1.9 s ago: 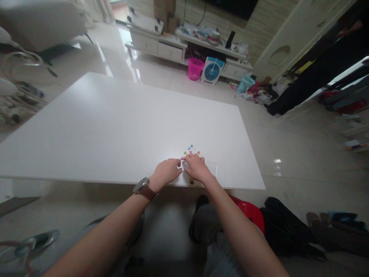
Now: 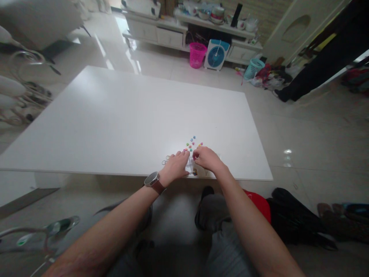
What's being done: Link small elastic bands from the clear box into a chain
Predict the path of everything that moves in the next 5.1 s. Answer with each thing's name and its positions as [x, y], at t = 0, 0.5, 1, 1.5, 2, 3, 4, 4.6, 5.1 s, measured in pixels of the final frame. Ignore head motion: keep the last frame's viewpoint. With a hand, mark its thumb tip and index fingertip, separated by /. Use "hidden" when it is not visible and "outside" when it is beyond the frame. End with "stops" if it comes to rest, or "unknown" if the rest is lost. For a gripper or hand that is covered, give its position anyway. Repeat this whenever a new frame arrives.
left hand: [188, 172]/[190, 158] [185, 173]/[191, 155] [184, 173]/[191, 155] [186, 174]/[191, 150] [183, 158]/[186, 154] [184, 160]/[183, 158] [186, 167]/[186, 158] [184, 175]/[187, 160] [184, 174]/[187, 160]

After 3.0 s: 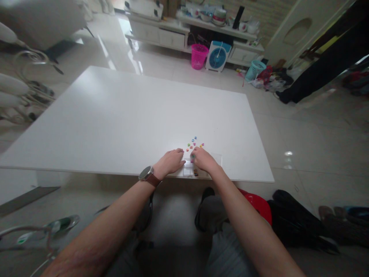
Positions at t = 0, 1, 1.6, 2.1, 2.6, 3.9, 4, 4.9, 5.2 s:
left hand: [185, 161]/[184, 158] [187, 167]/[187, 158] [184, 175]/[187, 160] stops
right hand: [194, 158]/[191, 158] [201, 156]/[196, 156] [194, 161]/[194, 160] [194, 162]/[194, 163] [195, 161]/[195, 162] stops

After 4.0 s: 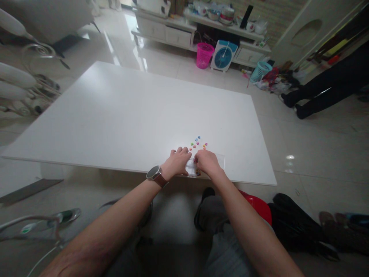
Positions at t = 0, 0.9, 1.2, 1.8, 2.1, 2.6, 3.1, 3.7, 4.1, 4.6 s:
small orange band: [195, 146] [195, 146] [195, 146] [195, 146] [195, 146] [195, 146] [195, 146] [195, 146] [194, 148] [200, 154]
left hand: [187, 174]/[189, 159] [187, 174]/[190, 160] [187, 174]/[190, 159] [182, 155]/[188, 155] [184, 153]/[187, 155] [196, 154]/[197, 148] [192, 156]/[196, 149] [187, 156]/[192, 154] [185, 155]/[189, 153] [185, 155]/[188, 155]
right hand: [198, 160]/[197, 162] [197, 159]/[198, 161] [199, 159]/[198, 160] [204, 153]/[202, 154] [206, 153]/[205, 154] [201, 155]/[198, 156] [198, 154]/[197, 156] [196, 163]/[196, 164] [197, 152]/[192, 149] [203, 155]/[199, 156]

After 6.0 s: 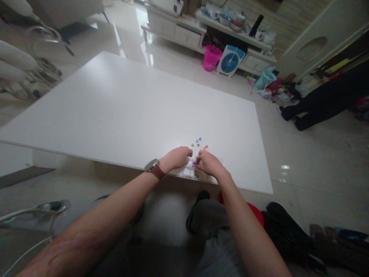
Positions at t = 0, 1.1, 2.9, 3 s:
clear plastic compartment box: [191, 169] [191, 169] [200, 143] [194, 136]
left hand: [186, 159]/[191, 159] [187, 156]/[190, 155] [204, 148]/[205, 134] [197, 138]/[196, 125]
right hand: [195, 165]/[196, 166] [205, 157]/[199, 152] [205, 136]/[202, 142] [209, 136]/[206, 144]

